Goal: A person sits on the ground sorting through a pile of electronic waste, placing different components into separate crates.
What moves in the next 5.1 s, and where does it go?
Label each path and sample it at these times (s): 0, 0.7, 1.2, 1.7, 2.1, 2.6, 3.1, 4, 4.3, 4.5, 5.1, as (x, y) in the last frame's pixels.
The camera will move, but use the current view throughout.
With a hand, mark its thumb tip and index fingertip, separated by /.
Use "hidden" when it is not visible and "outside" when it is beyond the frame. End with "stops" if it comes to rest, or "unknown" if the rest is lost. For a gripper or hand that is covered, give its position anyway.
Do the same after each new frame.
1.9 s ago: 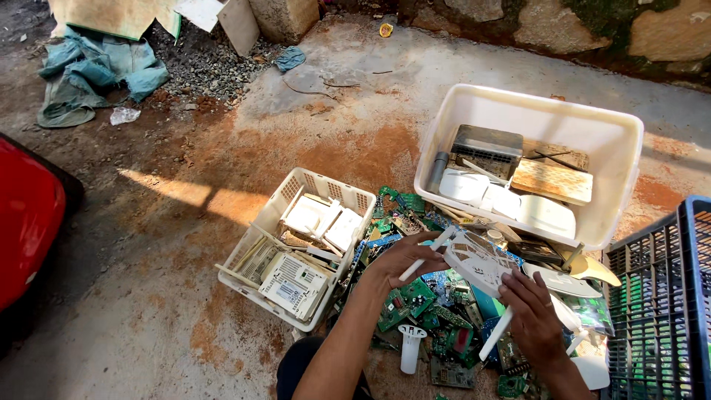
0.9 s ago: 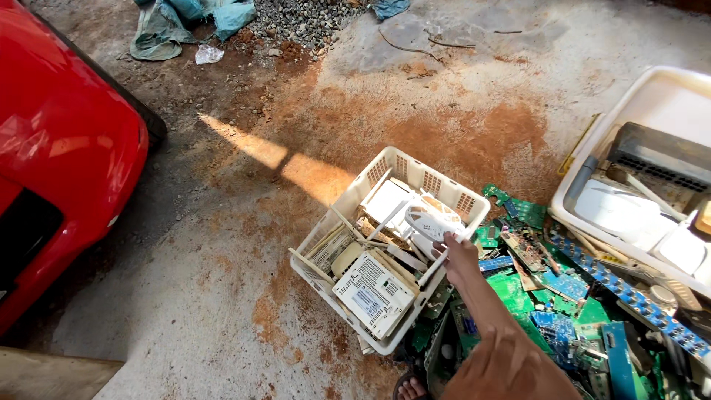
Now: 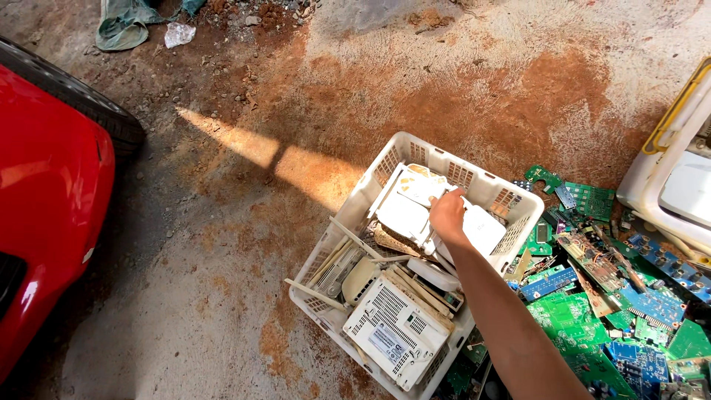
right hand: (432, 197)/(453, 198) (538, 391)/(540, 380) outside outside outside outside outside outside outside outside outside

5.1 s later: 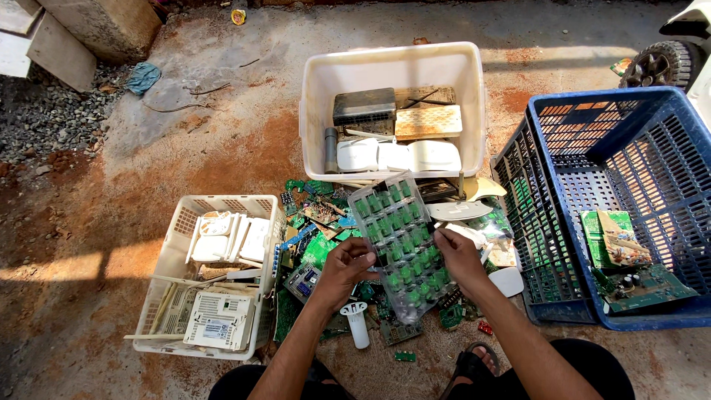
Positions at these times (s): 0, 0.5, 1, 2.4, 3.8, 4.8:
clear plastic tray of small green boards: (402, 247) (402, 239) (411, 231) (413, 217) (409, 233) (399, 232)
left hand: (371, 255)/(369, 242) (396, 272)/(371, 238) (417, 284)/(413, 245) (379, 257)/(373, 251) (386, 266)/(388, 245) (357, 257)/(361, 253)
right hand: (440, 233)/(437, 228) (438, 232)/(439, 219) (446, 244)/(422, 244) (429, 235)/(439, 230) (423, 244)/(438, 249) (419, 247)/(431, 254)

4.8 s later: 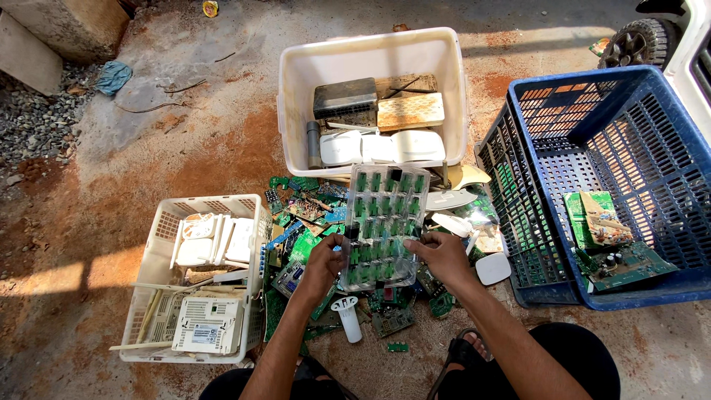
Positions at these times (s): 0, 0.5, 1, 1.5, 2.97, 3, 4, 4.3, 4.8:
clear plastic tray of small green boards: (384, 227) (360, 224) (361, 227) (359, 225) (372, 237) (373, 235) (359, 209) (361, 208) (351, 218)
left hand: (344, 253)/(347, 250) (344, 242)/(328, 244) (335, 231)/(333, 243) (336, 232)/(332, 238) (355, 242)/(348, 233) (355, 241)/(348, 233) (363, 249)/(350, 239) (376, 260)/(356, 238) (348, 243)/(346, 253)
right hand: (406, 240)/(418, 245) (417, 247)/(404, 235) (404, 249)/(399, 231) (397, 251)/(388, 234) (404, 250)/(394, 234) (404, 249)/(394, 235) (406, 247)/(398, 242) (405, 245)/(396, 248) (395, 238)/(390, 226)

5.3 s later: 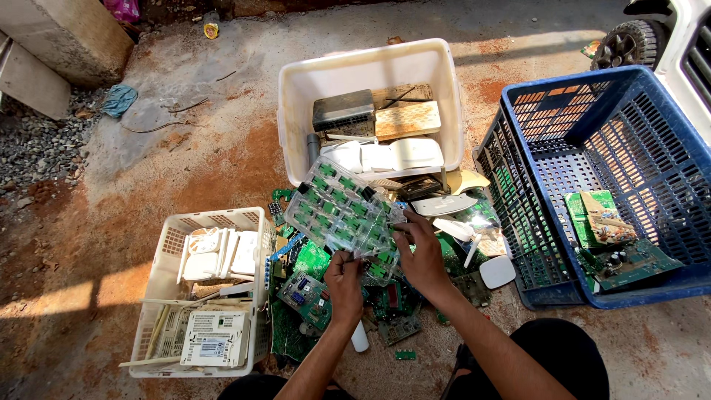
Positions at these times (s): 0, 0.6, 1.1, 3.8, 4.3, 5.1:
clear plastic tray of small green boards: (347, 219) (353, 221) (351, 222) (545, 180) (535, 185) (545, 180)
left hand: (351, 255)/(353, 270) (343, 252)/(343, 266) (342, 252)/(339, 264) unknown
right hand: (398, 233)/(395, 224) (392, 247)/(383, 249) (390, 251)/(379, 258) (530, 187)/(564, 195) (516, 200)/(543, 200) (488, 239)/(487, 231)

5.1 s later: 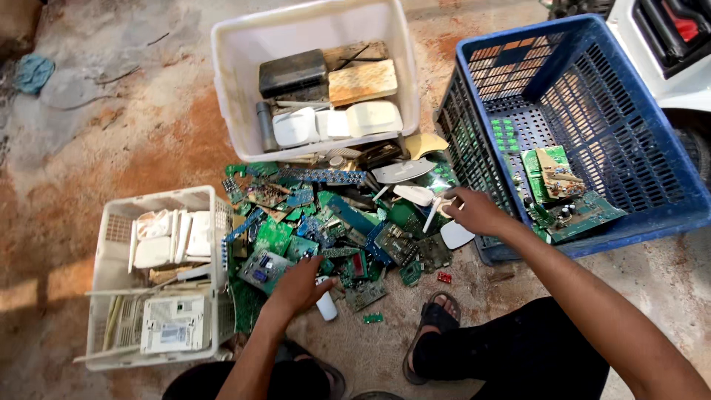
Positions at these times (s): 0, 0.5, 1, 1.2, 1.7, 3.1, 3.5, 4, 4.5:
olive-green square circuit board: (366, 294) (366, 294) (366, 294) (360, 296) (369, 296) (321, 213) (317, 214) (304, 228) (311, 223)
left hand: (334, 280)/(322, 259) (307, 279)/(295, 258) (314, 284)/(302, 262) (308, 282)/(297, 262) (311, 275)/(298, 254) (304, 238)/(285, 205) (297, 223)/(298, 212) (289, 229)/(288, 214) (280, 222)/(284, 206)
right hand: (447, 203)/(448, 194) (398, 300)/(402, 300) (382, 296)/(390, 294) (377, 290)/(383, 292) (388, 284)/(394, 282) (365, 214)/(365, 208) (356, 225)/(352, 218) (333, 247)/(329, 227) (356, 220)/(353, 215)

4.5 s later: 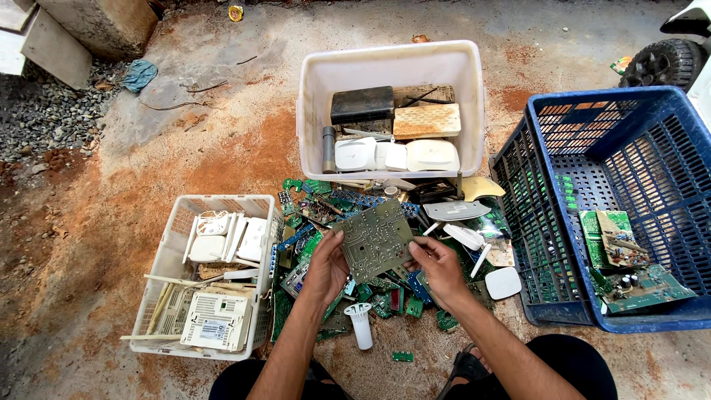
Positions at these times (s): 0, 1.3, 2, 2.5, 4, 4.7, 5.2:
olive-green square circuit board: (377, 240) (415, 235) (386, 230) (384, 228) (393, 228) (698, 174) (587, 270)
left hand: (341, 235)/(346, 221) (361, 254)/(366, 237) (361, 250)/(344, 223) (364, 241)/(346, 214) (359, 245)/(366, 224) unknown
right hand: (414, 246)/(410, 241) (448, 226)/(452, 211) (412, 254)/(425, 243) (408, 248)/(418, 241) (418, 247)/(429, 225) (667, 205)/(683, 203) (570, 274)/(580, 290)

